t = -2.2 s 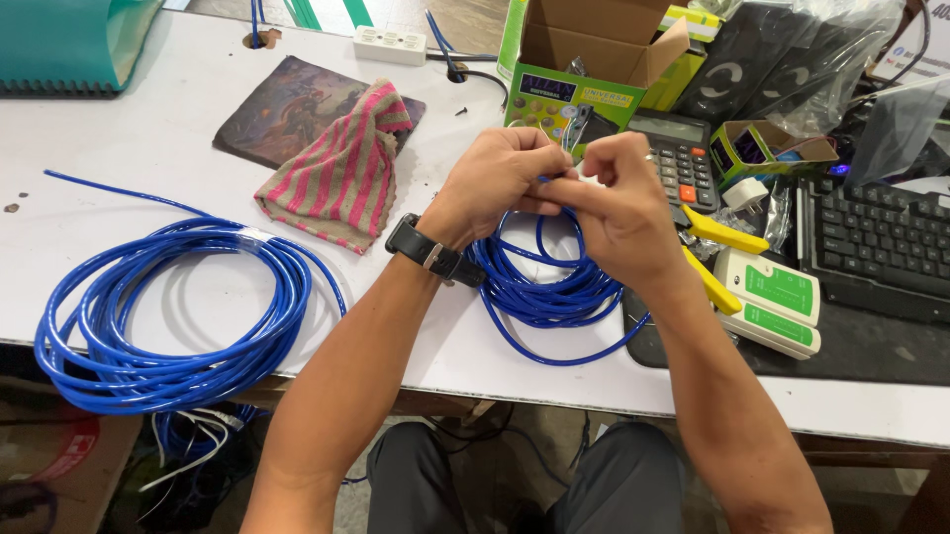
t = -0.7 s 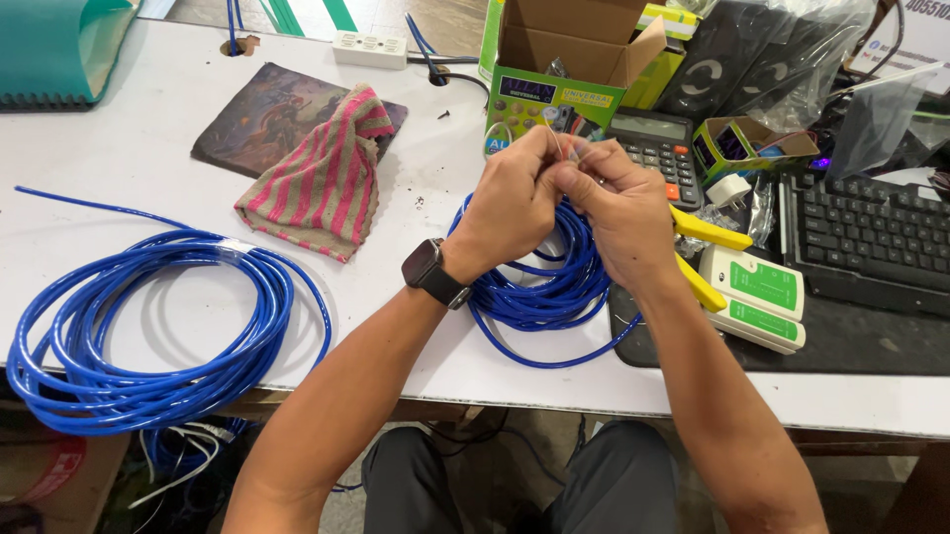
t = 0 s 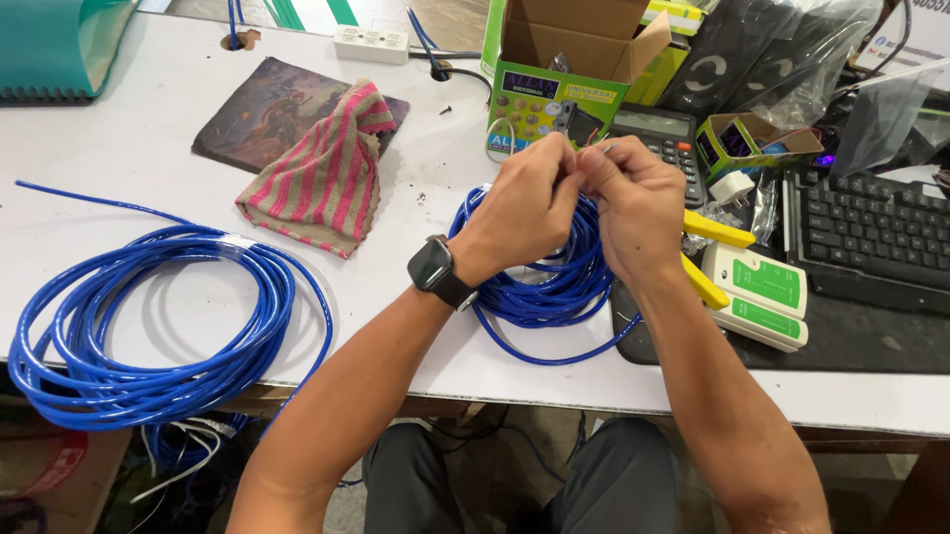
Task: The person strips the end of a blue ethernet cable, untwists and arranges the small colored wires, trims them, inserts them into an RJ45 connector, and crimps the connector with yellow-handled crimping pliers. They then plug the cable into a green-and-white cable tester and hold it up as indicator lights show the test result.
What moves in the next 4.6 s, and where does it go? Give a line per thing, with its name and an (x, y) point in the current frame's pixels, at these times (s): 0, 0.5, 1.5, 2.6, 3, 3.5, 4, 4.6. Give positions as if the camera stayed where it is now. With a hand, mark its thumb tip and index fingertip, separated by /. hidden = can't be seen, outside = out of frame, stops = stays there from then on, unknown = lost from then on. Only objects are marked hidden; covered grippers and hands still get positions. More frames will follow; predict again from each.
left hand: (577, 177)/(567, 176) (587, 183)/(569, 184) (575, 154)/(570, 161) (573, 160)/(561, 169) (578, 164)/(560, 181) (584, 172)/(581, 192) (611, 173)/(606, 178) (605, 177)/(605, 174)
right hand: (592, 154)/(591, 159) (613, 143)/(607, 122) (606, 155)/(580, 138) (615, 139)/(590, 145) (581, 147)/(596, 162) (610, 144)/(606, 166) (646, 142)/(617, 149) (632, 163)/(629, 155)

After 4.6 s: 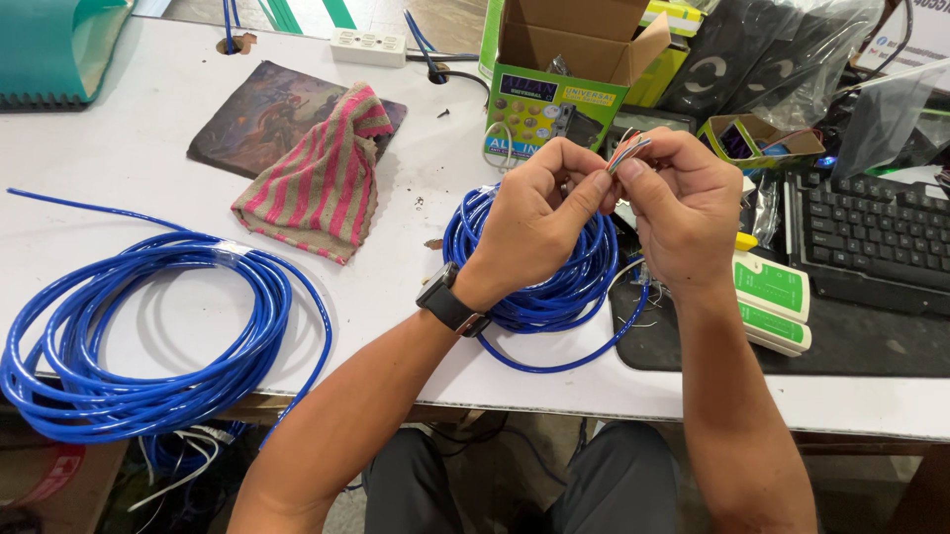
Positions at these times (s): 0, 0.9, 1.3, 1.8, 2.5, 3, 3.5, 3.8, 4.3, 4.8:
left hand: (605, 180)/(605, 177) (603, 179)/(606, 175) (592, 174)/(601, 172) (588, 170)/(594, 170) (591, 171)/(596, 167) (593, 174)/(598, 169) (585, 167)/(589, 165) (574, 160)/(583, 164) (577, 162)/(585, 171) (596, 203)/(609, 186)
right hand: (632, 166)/(628, 158) (626, 166)/(655, 131) (625, 166)/(654, 133) (621, 165)/(657, 135) (620, 167)/(636, 127) (627, 167)/(634, 111) (618, 165)/(630, 129) (611, 167)/(621, 159) (601, 171)/(616, 147) (619, 174)/(623, 159)

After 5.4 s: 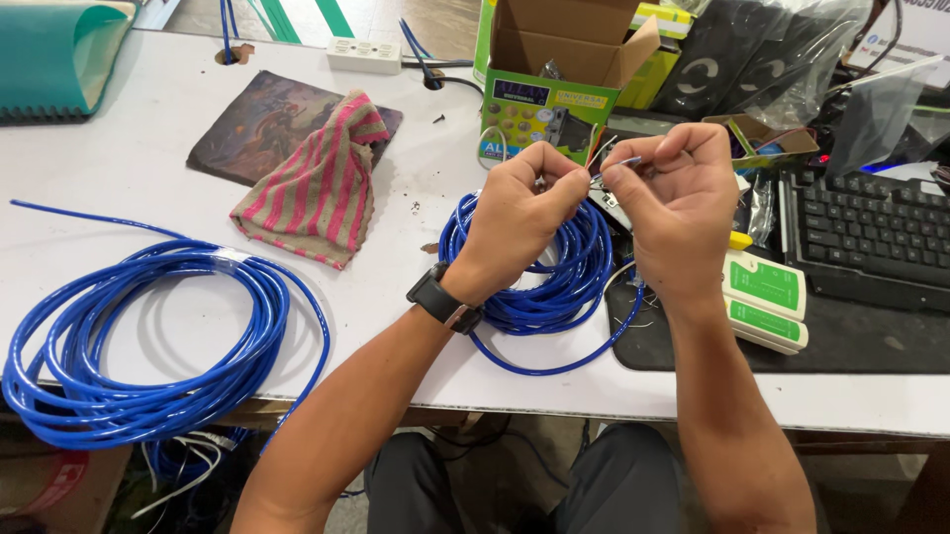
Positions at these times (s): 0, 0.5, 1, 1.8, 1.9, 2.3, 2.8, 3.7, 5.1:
left hand: (584, 175)/(577, 184) (596, 183)/(599, 181) (590, 177)/(591, 178) (598, 186)/(599, 189) (598, 188)/(595, 192) (597, 187)/(594, 195) (601, 195)/(593, 197) (588, 177)/(584, 180) (574, 169)/(577, 180)
right hand: (611, 170)/(661, 147) (623, 161)/(674, 148) (621, 161)/(618, 148) (628, 162)/(637, 150) (628, 164)/(636, 150) (630, 160)/(626, 156) (623, 159)/(621, 156) (621, 166)/(615, 156) (610, 173)/(605, 167)

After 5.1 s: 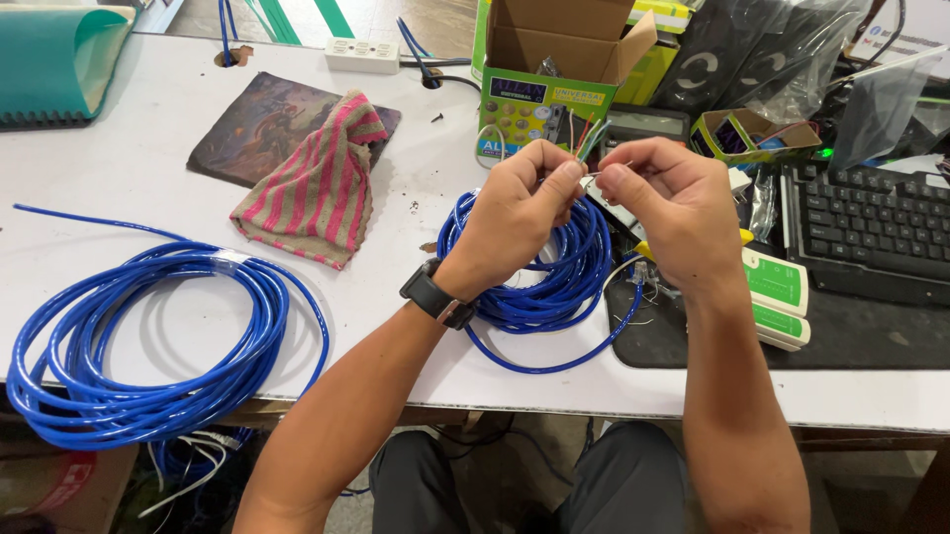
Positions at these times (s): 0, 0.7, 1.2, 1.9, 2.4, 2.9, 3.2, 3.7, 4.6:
left hand: (574, 167)/(578, 178) (554, 149)/(564, 160) (584, 173)/(579, 188) (559, 148)/(565, 161) (597, 182)/(591, 182) (589, 179)/(584, 176) (576, 167)/(571, 171) (579, 173)/(576, 178) (584, 182)/(570, 188)
right hand: (610, 171)/(605, 165) (589, 187)/(597, 190) (625, 172)/(624, 180) (610, 174)/(602, 197) (651, 152)/(641, 173) (647, 152)/(635, 173) (588, 185)/(591, 184) (635, 169)/(624, 197) (592, 158)/(592, 172)

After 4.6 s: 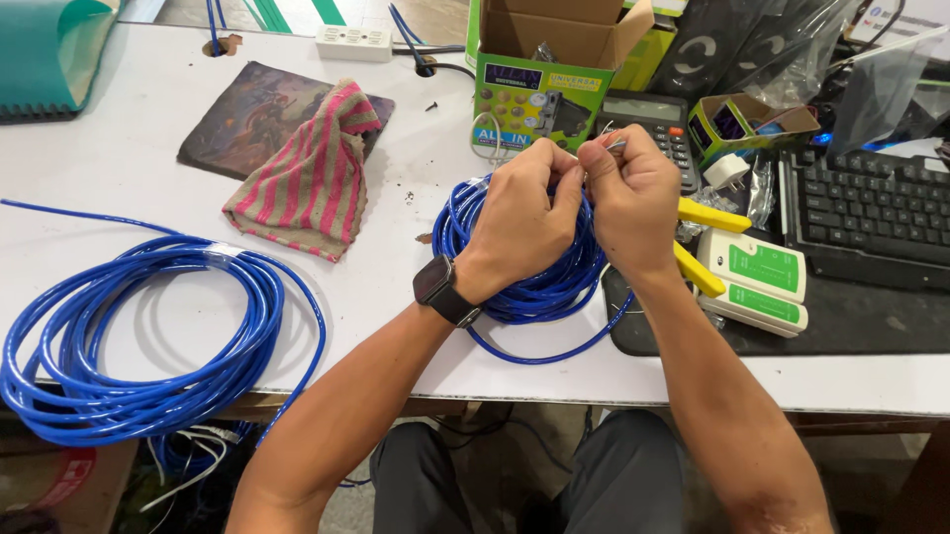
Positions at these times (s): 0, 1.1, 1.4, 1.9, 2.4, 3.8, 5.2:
right hand: (588, 145)/(588, 160) (583, 140)/(598, 154) (603, 131)/(595, 155) (599, 145)/(595, 160) (594, 142)/(596, 159) (709, 112)/(612, 166) (720, 114)/(613, 165)

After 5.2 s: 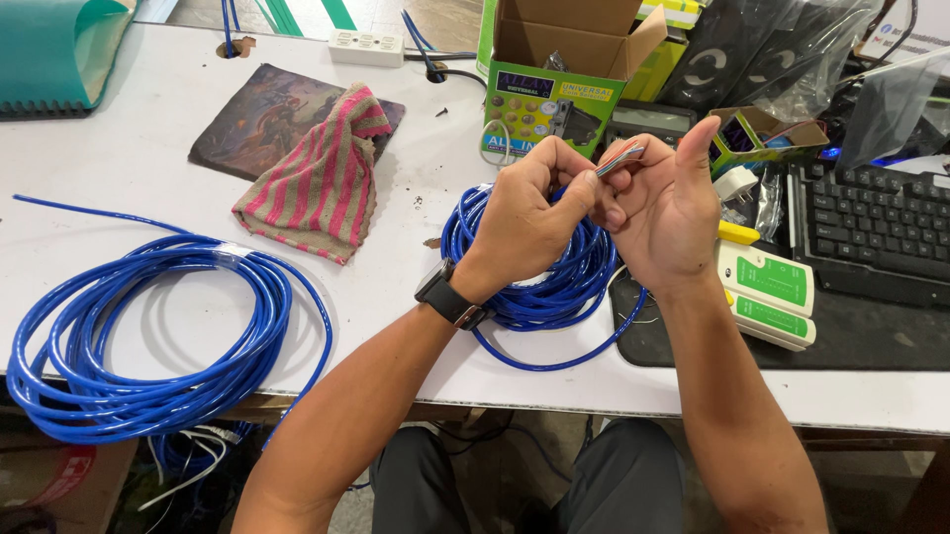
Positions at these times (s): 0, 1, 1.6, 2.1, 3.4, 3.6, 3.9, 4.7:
yellow-handled crimping pliers: (730, 233) (730, 233) (730, 233) (664, 217) (621, 161) (619, 163) (615, 163) (607, 167)
right hand: (729, 124)/(621, 172) (617, 157)/(623, 166) (676, 132)/(660, 135) (685, 286)/(696, 188) (614, 217)/(603, 181) (603, 220)/(598, 206) (594, 220)/(593, 207) (587, 215)/(584, 200)

